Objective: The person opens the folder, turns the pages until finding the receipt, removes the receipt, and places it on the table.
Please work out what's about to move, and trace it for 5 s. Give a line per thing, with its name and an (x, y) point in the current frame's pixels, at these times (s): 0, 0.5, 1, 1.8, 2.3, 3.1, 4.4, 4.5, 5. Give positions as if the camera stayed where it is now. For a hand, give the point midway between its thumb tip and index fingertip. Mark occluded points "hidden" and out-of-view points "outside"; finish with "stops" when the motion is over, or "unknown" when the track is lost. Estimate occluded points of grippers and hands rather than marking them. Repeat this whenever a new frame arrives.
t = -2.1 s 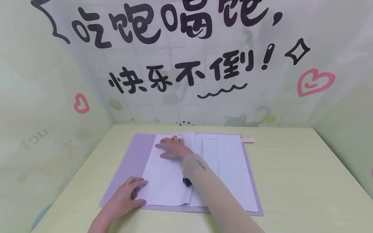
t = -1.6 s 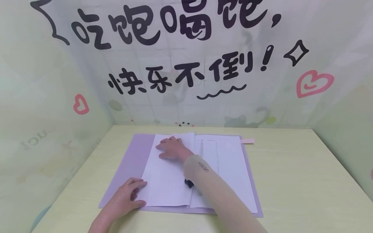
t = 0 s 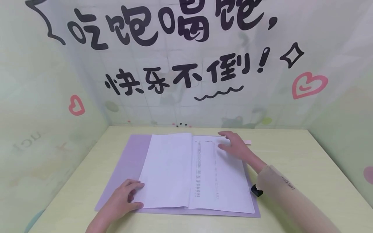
white page with printed table: (219, 172) (219, 172) (219, 171) (219, 171) (220, 171) (220, 169) (216, 165) (216, 164) (212, 161)
right hand: (214, 139) (226, 142) (230, 144) (230, 145) (230, 144) (230, 141) (223, 129) (223, 128) (217, 122)

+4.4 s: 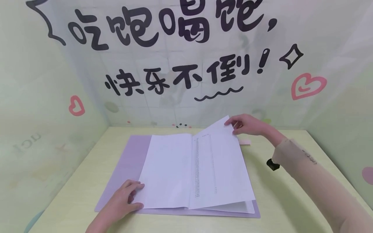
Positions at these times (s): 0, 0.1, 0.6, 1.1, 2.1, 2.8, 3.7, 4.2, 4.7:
white page with printed table: (218, 164) (218, 164) (212, 161) (206, 159) (175, 161) (164, 167) (165, 171) stops
right hand: (223, 129) (223, 129) (217, 122) (202, 117) (165, 121) (151, 134) (151, 147) (151, 149) (151, 152)

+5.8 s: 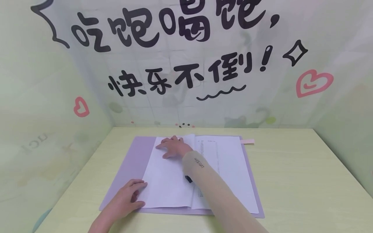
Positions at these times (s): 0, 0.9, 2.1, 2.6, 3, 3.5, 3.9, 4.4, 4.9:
white page with printed table: (225, 170) (225, 170) (225, 170) (225, 170) (225, 170) (220, 171) (220, 170) (218, 171) (217, 170)
right hand: (155, 152) (157, 145) (216, 131) (232, 139) (233, 144) (234, 147) (233, 147) (233, 146) (232, 144)

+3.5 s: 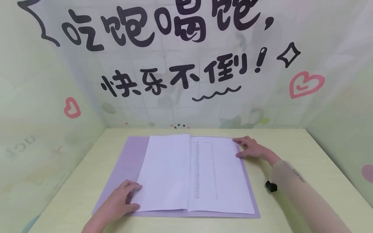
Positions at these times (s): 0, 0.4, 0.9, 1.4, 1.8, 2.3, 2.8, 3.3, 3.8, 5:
white page with printed table: (219, 173) (219, 173) (218, 173) (218, 172) (218, 171) (218, 169) (219, 167) (216, 165) (210, 162) (178, 162)
right hand: (229, 148) (229, 148) (229, 146) (228, 144) (229, 144) (229, 140) (228, 136) (223, 127) (213, 119) (168, 115)

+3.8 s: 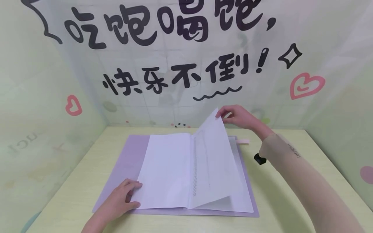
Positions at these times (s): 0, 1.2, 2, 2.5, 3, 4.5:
white page with printed table: (211, 161) (180, 161) (162, 166) (162, 169) stops
left hand: (137, 195) (136, 195) (135, 197) (134, 188) (134, 191) (136, 193)
right hand: (214, 119) (170, 114) (151, 133) (150, 141) (150, 146) (150, 151)

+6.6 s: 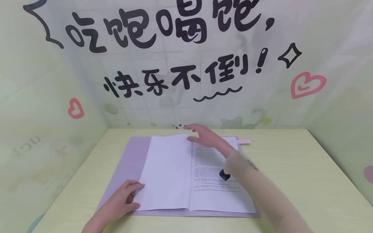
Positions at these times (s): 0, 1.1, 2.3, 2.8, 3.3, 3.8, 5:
right hand: (180, 134) (227, 138) (228, 145) stops

